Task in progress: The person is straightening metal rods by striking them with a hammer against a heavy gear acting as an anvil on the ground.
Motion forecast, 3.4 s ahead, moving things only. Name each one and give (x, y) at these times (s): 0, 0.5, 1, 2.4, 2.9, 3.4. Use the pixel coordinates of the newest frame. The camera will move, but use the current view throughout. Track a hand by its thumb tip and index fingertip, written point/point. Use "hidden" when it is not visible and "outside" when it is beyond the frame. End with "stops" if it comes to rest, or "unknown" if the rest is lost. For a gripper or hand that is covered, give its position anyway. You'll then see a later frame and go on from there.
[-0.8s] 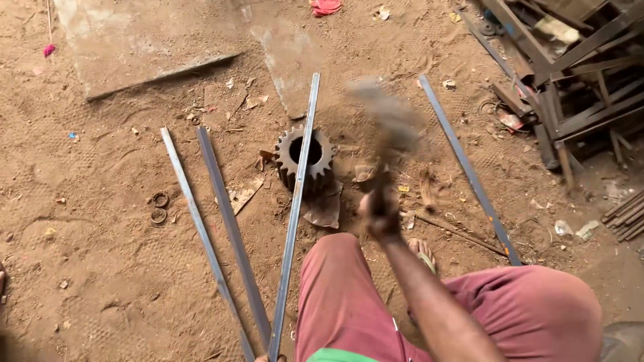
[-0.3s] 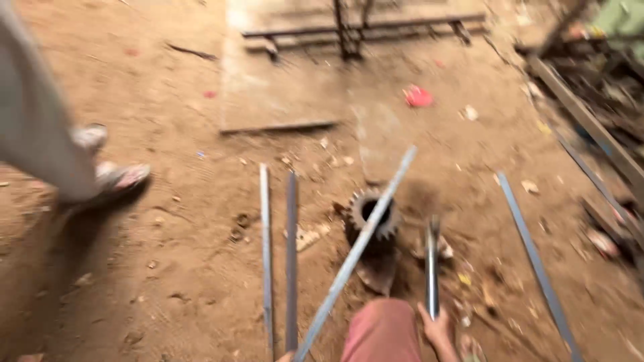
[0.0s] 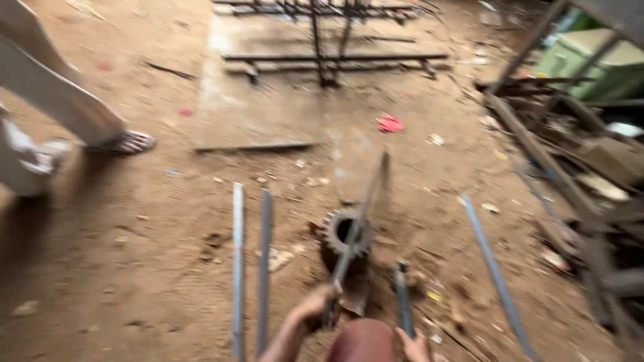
long-handled metal hammer: (402, 296) (413, 288) (411, 291) (467, 170) (434, 208) (410, 274)
rust-streaked steel rod: (358, 229) (406, 182) (362, 210) hidden hidden hidden
left hand: (337, 284)/(340, 296) (414, 188)/(420, 206) (350, 283)/(337, 282) unknown
right hand: (397, 329)/(405, 335) (409, 316)/(414, 322) (415, 334)/(418, 340) (416, 244)/(428, 235) (396, 259)/(405, 256) (398, 308)/(403, 313)

